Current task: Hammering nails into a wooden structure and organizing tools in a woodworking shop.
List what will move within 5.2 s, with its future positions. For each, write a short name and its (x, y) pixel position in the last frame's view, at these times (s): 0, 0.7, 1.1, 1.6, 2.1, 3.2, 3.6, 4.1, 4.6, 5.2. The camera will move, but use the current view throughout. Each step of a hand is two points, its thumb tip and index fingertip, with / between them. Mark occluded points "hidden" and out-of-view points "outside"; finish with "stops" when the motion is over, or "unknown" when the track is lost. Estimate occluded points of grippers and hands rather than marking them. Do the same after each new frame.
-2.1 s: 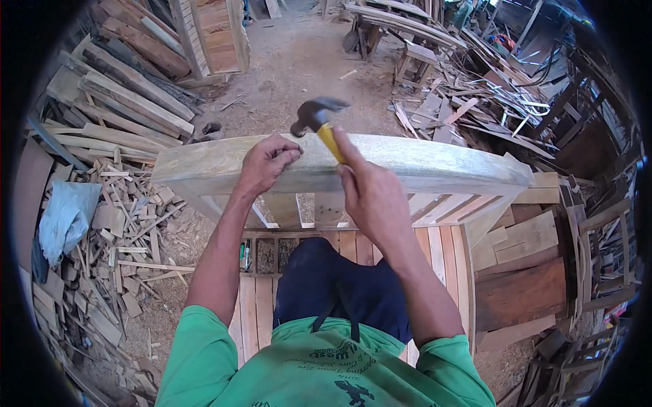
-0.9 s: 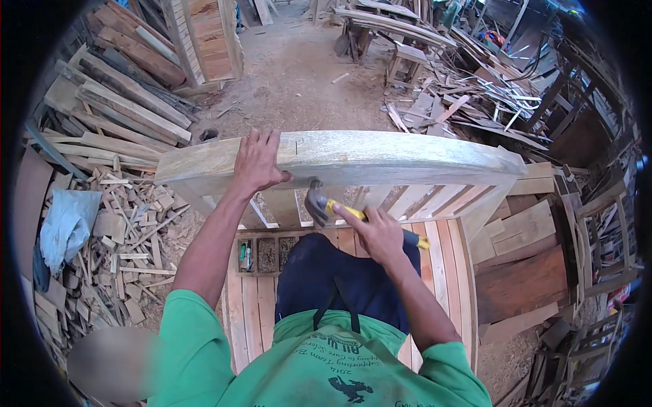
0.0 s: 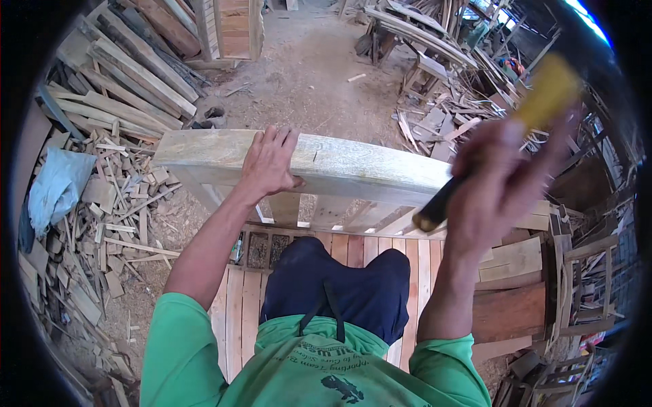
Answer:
yellow-handled claw hammer: (514, 127) (353, 173) (408, 162) (363, 151) (343, 170) (344, 184) (311, 165) (281, 160) (284, 152) (307, 173)
thin metal nail: hidden hidden hidden hidden hidden (246, 142) (248, 150) (248, 152) (244, 157) (244, 157)
left hand: (297, 183)/(295, 131) (300, 181)/(298, 131) (300, 183)/(300, 131) (242, 114)/(243, 114) (244, 123)/(245, 114) (234, 134)/(235, 129) (249, 151)/(254, 147) (256, 154)/(259, 150) (220, 111)/(220, 106) (213, 114)/(214, 108)
right hand: (470, 133)/(516, 98) (368, 201)/(364, 161) (400, 193)/(424, 158) (375, 179)/(392, 143) (353, 194)/(350, 156) (347, 208)/(348, 168) (313, 187)/(324, 139) (299, 182)/(292, 139) (317, 167)/(318, 125) (312, 183)/(317, 140)

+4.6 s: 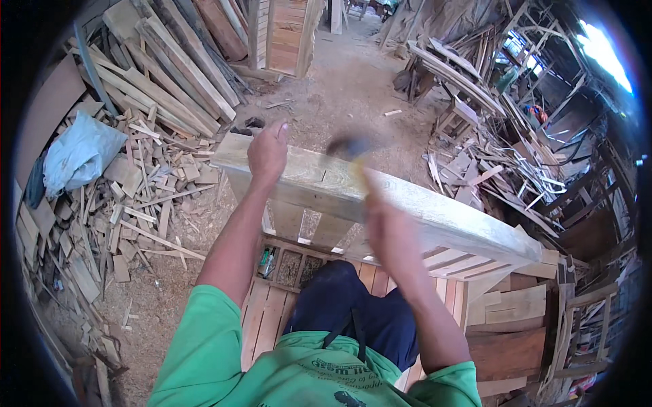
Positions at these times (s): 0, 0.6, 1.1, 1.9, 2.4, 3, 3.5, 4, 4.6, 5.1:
yellow-handled claw hammer: (363, 183) (370, 205) (391, 190) (338, 159) (368, 178) (367, 143) (351, 164) (448, 137) (415, 164) (450, 172)
left hand: (281, 126)/(279, 120) (273, 127)/(274, 121) (272, 129)/(275, 121) (264, 131)/(272, 123) (262, 132)/(272, 126) (271, 128)/(271, 119) (267, 128)/(263, 115) (269, 127)/(273, 118) (276, 122)/(272, 116) (339, 157)/(338, 158)
right hand: (389, 202)/(401, 166) (373, 215)/(384, 176) (382, 179)/(382, 165) (330, 172)/(326, 163) (367, 187)/(377, 175) (349, 152)/(360, 132) (350, 176)/(330, 154) (414, 172)/(445, 117) (409, 189)/(434, 150) (411, 197)/(438, 160)

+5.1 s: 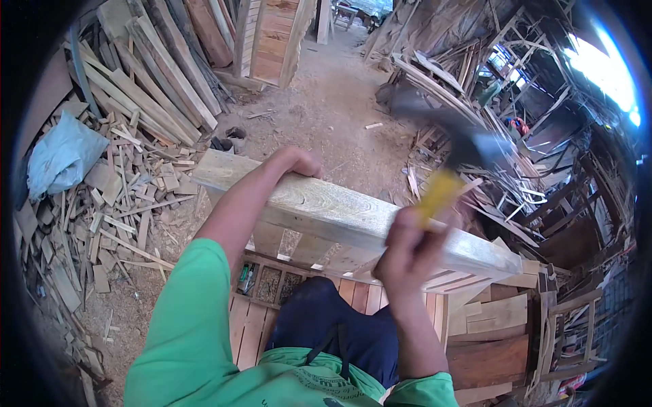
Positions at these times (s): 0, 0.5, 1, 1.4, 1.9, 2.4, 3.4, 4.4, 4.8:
yellow-handled claw hammer: (436, 198) (443, 218) (363, 223) (379, 224) (329, 212) (319, 214) (508, 184) (498, 223) (409, 177)
thin metal nail: hidden hidden hidden hidden (246, 164) (254, 181) (269, 184) hidden hidden
left hand: (324, 174)/(323, 174) (318, 182)/(317, 187) (308, 182)/(307, 188) (302, 151)/(301, 155) (246, 165)/(248, 161) (251, 180)/(255, 179) (272, 143)/(274, 144) (292, 166)/(286, 164) (288, 162)/(281, 163)
right hand: (396, 222)/(424, 186) (402, 234)/(441, 200) (358, 249)/(379, 212) (356, 241)/(376, 207) (342, 232)/(353, 194) (325, 235)/(328, 196) (397, 188)/(466, 149) (404, 221)/(458, 190) (352, 207)/(392, 163)

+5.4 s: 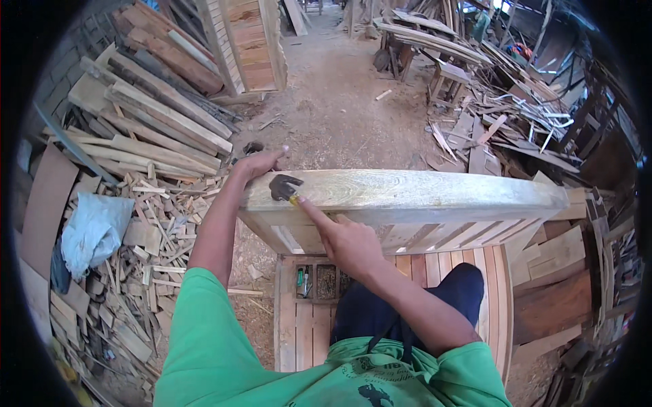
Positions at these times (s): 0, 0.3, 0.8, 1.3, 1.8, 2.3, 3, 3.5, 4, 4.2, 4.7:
yellow-handled claw hammer: (300, 202) (387, 292) (438, 357) (485, 364) (502, 370) (515, 349) (514, 315) (511, 304) (510, 301) (515, 305) (522, 304)
wooden compartment nail box: (326, 282) (326, 282) (326, 282) (326, 282) (316, 274) (342, 286) (453, 264) stops
thin metal nail: hidden hidden hidden hidden hidden hidden hidden hidden (439, 273) (439, 270) (467, 256)
left hand: (287, 149)/(283, 164) (287, 156)/(280, 174) (289, 155)/(274, 165) (326, 261)/(308, 233) (327, 278)/(310, 274) (343, 282)/(327, 286) (439, 270)/(436, 261) (441, 275)/(436, 270) (442, 271)/(440, 271) (440, 267)/(441, 268) (471, 255)/(470, 255)
right hand: (326, 229)/(313, 192) (388, 308)/(393, 275) (433, 368)/(441, 351) (474, 365)/(473, 367) (495, 370)/(488, 370) (509, 353)/(507, 348) (511, 317)/(507, 318) (508, 308)/(505, 310) (507, 303)/(504, 306) (511, 306)/(509, 309) (519, 304)/(516, 307)

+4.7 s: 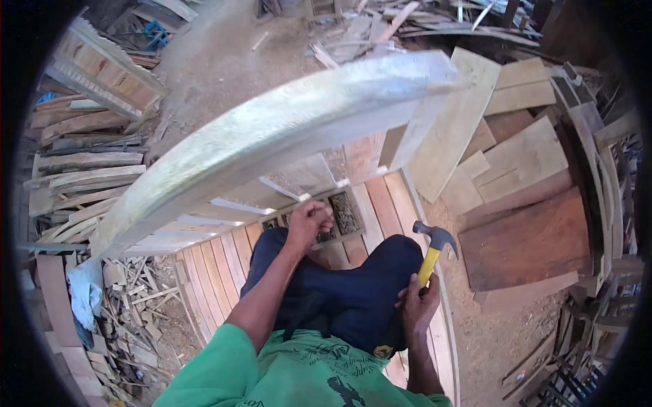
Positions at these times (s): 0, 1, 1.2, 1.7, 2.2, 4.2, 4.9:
yellow-handled claw hammer: (426, 273) (261, 119) (260, 116) hidden (239, 89) (435, 139) (284, 139)
thin metal nail: (325, 209) (270, 120) (273, 123) (275, 125) (275, 125) hidden hidden
left hand: (324, 209)/(326, 207) (257, 128)/(266, 123) (260, 129)/(268, 125) (239, 93)/(248, 93) (244, 108)/(249, 114) (250, 99)/(252, 108) (246, 99)/(245, 107)
right hand: (414, 275)/(416, 276) (290, 153)/(266, 84) (279, 147)/(248, 76) unknown

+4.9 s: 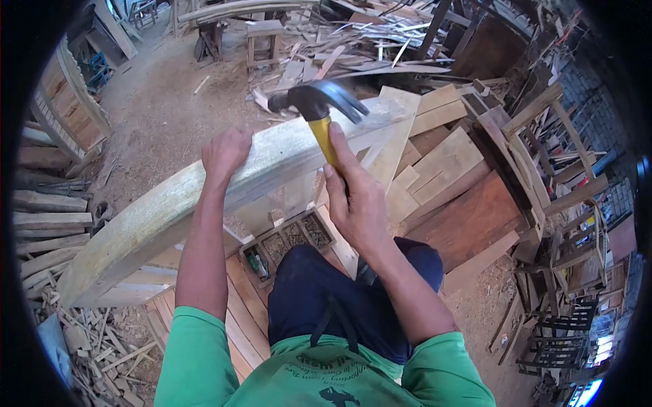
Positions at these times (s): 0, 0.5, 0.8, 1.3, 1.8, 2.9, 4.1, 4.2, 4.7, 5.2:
yellow-handled claw hammer: (328, 148) (343, 154) (331, 152) (331, 155) (336, 157) (305, 158) (267, 175) (276, 166) (270, 175) (278, 180)
thin metal nail: hidden hidden hidden hidden (288, 231) (243, 231) (223, 177) (223, 179) (222, 180) hidden
left hand: (247, 130)/(236, 139) (283, 235)/(288, 223) (286, 243)/(286, 240) (289, 249)/(285, 240) (281, 235)/(281, 232) (242, 232)/(242, 230) (230, 175)/(230, 172) (225, 175)/(226, 171) (230, 142)/(236, 143) (233, 142)/(241, 152)
right hand: (323, 174)/(321, 130) (346, 173)/(346, 137) (339, 179)/(337, 138) (337, 189)/(336, 145) (342, 184)/(341, 143) (318, 178)/(307, 139) (289, 199)/(273, 155) (294, 186)/(289, 135) (287, 190)/(277, 142) (293, 197)/(290, 150)

